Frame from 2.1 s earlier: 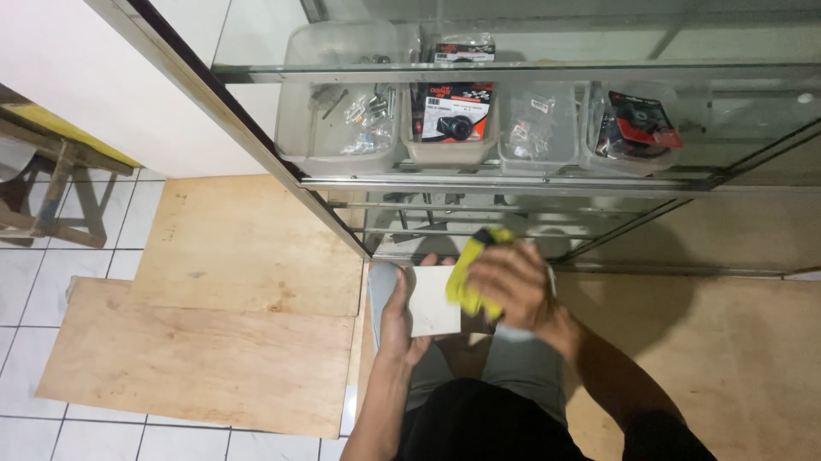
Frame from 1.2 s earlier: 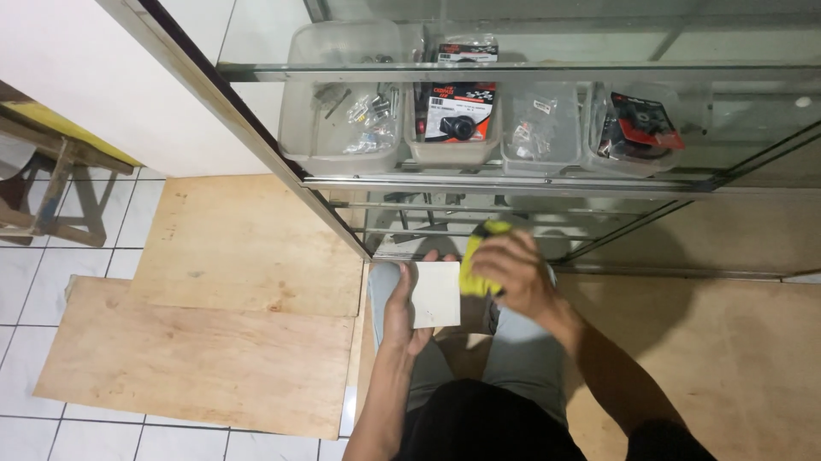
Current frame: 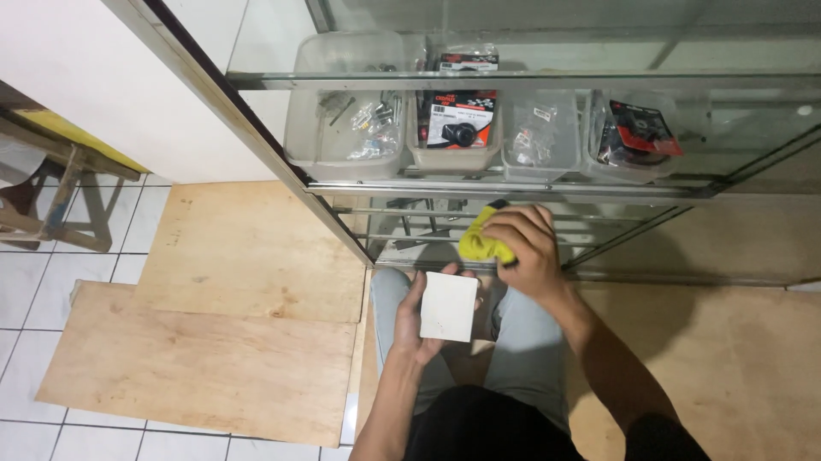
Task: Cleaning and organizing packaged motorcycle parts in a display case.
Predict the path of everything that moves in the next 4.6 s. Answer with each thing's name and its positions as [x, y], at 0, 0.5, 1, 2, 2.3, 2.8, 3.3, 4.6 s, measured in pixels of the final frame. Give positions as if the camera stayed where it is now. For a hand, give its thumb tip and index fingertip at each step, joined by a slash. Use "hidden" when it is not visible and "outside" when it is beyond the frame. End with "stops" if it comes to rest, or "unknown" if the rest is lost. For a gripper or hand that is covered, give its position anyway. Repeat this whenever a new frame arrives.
yellow cleaning cloth: [485, 238] [457, 268] [450, 264] [437, 320] [464, 318] [495, 250] [485, 271] [471, 289]
orange and white carded part package: [449, 306] [445, 308] [445, 306] [420, 290] [429, 302] [461, 296] [442, 292] [420, 275]
left hand: [418, 270]/[453, 262] [414, 275]/[448, 271] [411, 276]/[443, 272] [394, 266]/[419, 256] [410, 275]/[434, 271] [445, 310]/[452, 289] [442, 293]/[445, 294] [428, 289]/[421, 276]
right hand: [495, 236]/[481, 234] [465, 276]/[454, 268] [454, 277]/[448, 265] [443, 333]/[430, 320] [468, 328]/[456, 303] [483, 277]/[491, 265] [483, 275]/[483, 264] [467, 300]/[467, 290]

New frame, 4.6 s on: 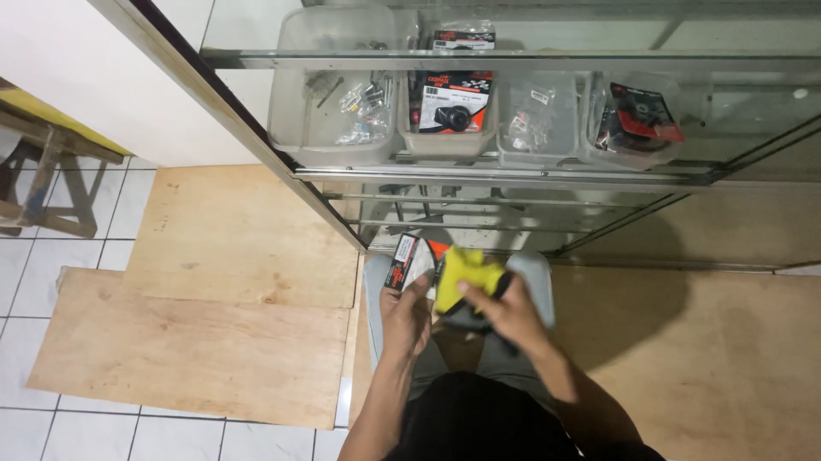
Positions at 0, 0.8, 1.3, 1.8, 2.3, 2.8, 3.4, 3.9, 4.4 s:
yellow cleaning cloth: [467, 279] [502, 253] [456, 277] [499, 274] [488, 287] [470, 296] [467, 286] [468, 284] [491, 238]
orange and white carded part package: [416, 264] [448, 289] [460, 319] [430, 282] [419, 274] [419, 270] [419, 263] [426, 267] [411, 266]
left hand: [423, 278]/[416, 265] [444, 296]/[446, 276] [474, 336]/[476, 302] [445, 298]/[435, 270] [434, 288]/[419, 261] [431, 281]/[404, 270] [428, 271]/[409, 265] [431, 276]/[414, 271] [411, 272]/[394, 259]
right hand: [463, 290]/[462, 280] [495, 259]/[504, 255] [460, 290]/[457, 270] [495, 285]/[503, 266] [494, 300]/[497, 281] [468, 308]/[475, 290] [462, 299]/[464, 286] [459, 300]/[467, 291] [489, 249]/[501, 234]

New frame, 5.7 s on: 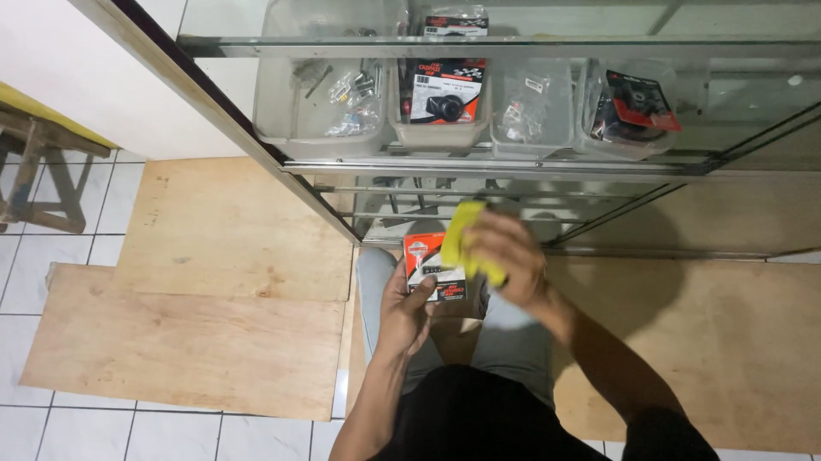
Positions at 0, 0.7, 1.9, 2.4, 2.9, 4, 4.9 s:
yellow cleaning cloth: [470, 241] [461, 265] [450, 287] [449, 278] [489, 254] [491, 245] [449, 313]
orange and white carded part package: [434, 268] [430, 263] [418, 245] [410, 255] [411, 266] [435, 277] [413, 251]
left hand: [432, 278]/[424, 246] [438, 297]/[427, 248] [421, 277]/[417, 249] [388, 264]/[408, 248] [381, 264]/[412, 243] [410, 259]/[430, 261] [378, 254]/[395, 231]
right hand: [471, 256]/[465, 251] [471, 285]/[454, 274] [448, 308]/[441, 294] [445, 290]/[445, 283] [489, 274]/[485, 262] [504, 262]/[491, 253] [453, 317]/[445, 311]

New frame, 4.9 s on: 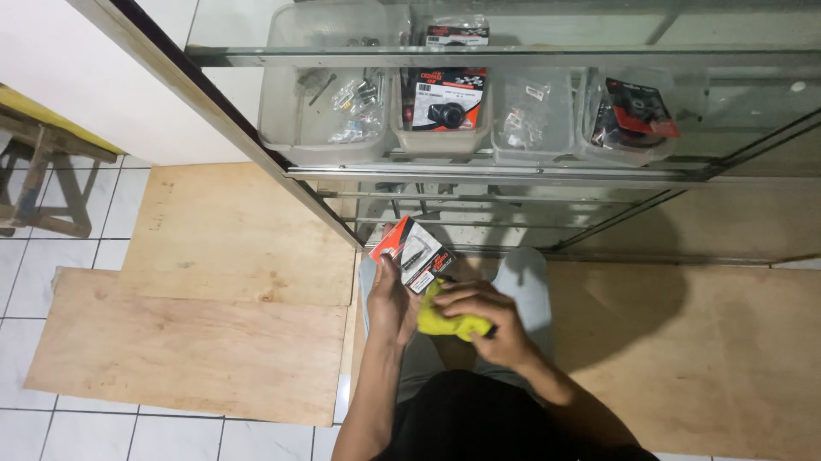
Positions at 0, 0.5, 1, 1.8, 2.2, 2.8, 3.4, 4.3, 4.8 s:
yellow cleaning cloth: [449, 316] [436, 317] [449, 312] [435, 287] [485, 263] [463, 281] [453, 297] [448, 327] [476, 296]
orange and white carded part package: [413, 255] [414, 254] [415, 258] [417, 252] [428, 269] [426, 259] [428, 256] [425, 270] [433, 294]
left hand: [378, 258]/[396, 235] [384, 254]/[392, 233] [385, 254]/[392, 231] [397, 277]/[411, 264] [403, 269]/[425, 263] [405, 268]/[421, 262] [410, 272]/[424, 272] [401, 263]/[418, 258] [413, 276]/[428, 268]
right hand: [453, 321]/[444, 314] [432, 329]/[431, 325] [455, 323]/[446, 316] [431, 312]/[423, 302] [477, 279]/[481, 275] [452, 296]/[450, 288] [446, 316]/[440, 309] [445, 358]/[438, 360] [494, 337]/[471, 319]

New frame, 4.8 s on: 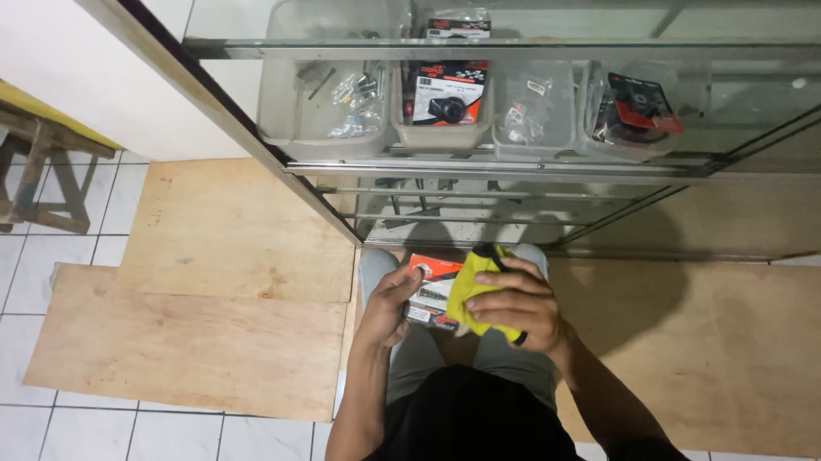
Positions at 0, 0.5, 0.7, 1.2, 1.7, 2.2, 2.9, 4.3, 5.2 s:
yellow cleaning cloth: [477, 292] [475, 258] [452, 266] [495, 247] [482, 276] [487, 250] [455, 285] [597, 321] [534, 302]
orange and white carded part package: [434, 291] [444, 292] [455, 322] [433, 281] [407, 261] [427, 265] [410, 265] [592, 117] [632, 119]
left hand: [413, 273]/[429, 264] [442, 286]/[449, 269] [458, 327]/[465, 304] [437, 296]/[434, 263] [406, 273]/[385, 255] [430, 274]/[402, 272] [411, 282]/[391, 274] [605, 85]/[577, 92] [435, 183]/[443, 175]
right hand: [494, 334]/[472, 316] [472, 275]/[464, 279] [445, 296]/[446, 294] [502, 255]/[490, 260] [484, 286]/[481, 281] [463, 264]/[491, 238] [459, 294]/[458, 297] [590, 339]/[603, 323] [535, 317]/[537, 287]

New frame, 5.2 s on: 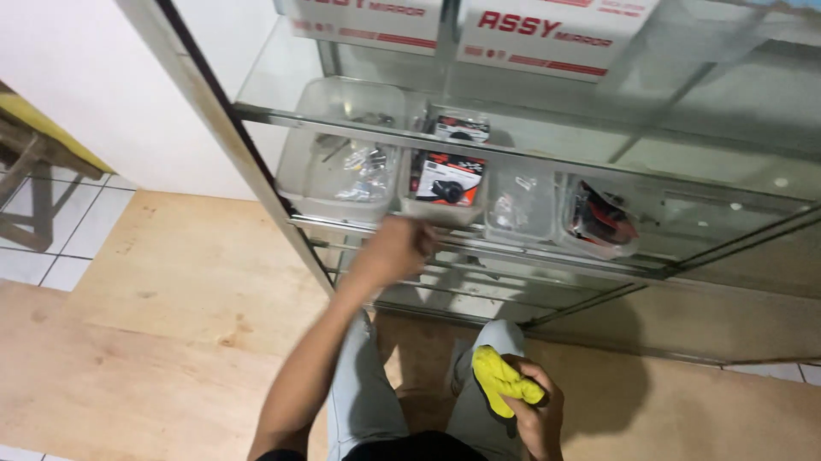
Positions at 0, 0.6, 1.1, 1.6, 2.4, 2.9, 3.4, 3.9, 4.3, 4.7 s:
yellow cleaning cloth: [503, 380] [491, 388] [490, 387] [500, 387] [496, 358] [499, 363] [480, 309] [458, 316] [458, 320] [499, 306]
small clear bag of metal parts: [363, 158] [358, 167] [375, 302] [418, 364] [434, 299] [437, 275] [452, 300] [436, 292] [440, 294] [443, 307]
left hand: [422, 251]/[431, 244] [361, 165]/[361, 147] [379, 311]/[367, 280] [413, 362]/[420, 352] [426, 315]/[428, 283] [425, 272]/[438, 254] [442, 291]/[457, 273] [432, 301]/[445, 289] stops
right hand: [502, 396]/[507, 366] [492, 405]/[498, 378] [489, 399]/[497, 370] [495, 400]/[506, 373] [499, 366]/[507, 349] [499, 370]/[508, 350] [470, 319]/[466, 311] [451, 330]/[447, 322] [461, 335]/[457, 324] [504, 321]/[500, 312]

